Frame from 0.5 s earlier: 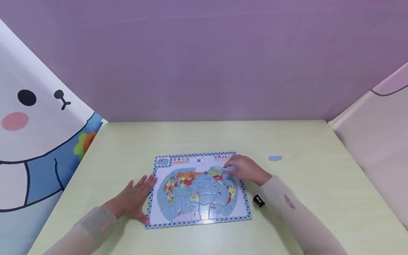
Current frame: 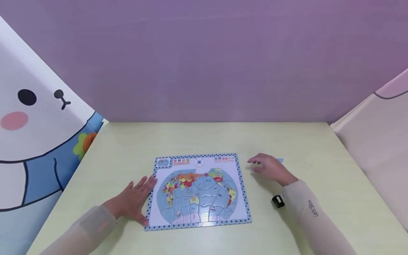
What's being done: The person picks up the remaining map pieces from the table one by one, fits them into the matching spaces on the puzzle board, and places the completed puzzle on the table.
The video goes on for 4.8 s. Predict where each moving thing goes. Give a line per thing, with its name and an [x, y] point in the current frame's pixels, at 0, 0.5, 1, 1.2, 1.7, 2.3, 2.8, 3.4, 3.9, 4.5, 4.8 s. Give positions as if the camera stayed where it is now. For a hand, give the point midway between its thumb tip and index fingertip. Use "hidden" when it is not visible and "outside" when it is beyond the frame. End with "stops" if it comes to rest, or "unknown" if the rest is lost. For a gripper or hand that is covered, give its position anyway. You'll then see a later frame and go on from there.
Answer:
right hand: [249, 167] [264, 163] [275, 166] [279, 164] [278, 160] [275, 163] [276, 163] [277, 163] [278, 165] stops

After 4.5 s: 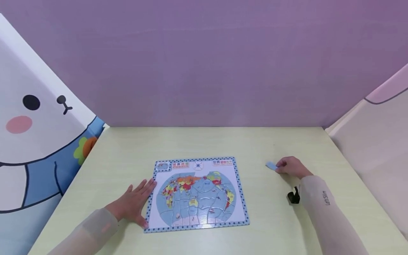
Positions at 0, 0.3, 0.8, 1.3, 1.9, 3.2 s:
light blue puzzle piece: [272, 166] [271, 167] [265, 166] [254, 170] [235, 170] [204, 173]
right hand: [276, 170] [275, 170] [269, 169] [258, 171] [240, 171] [206, 171]

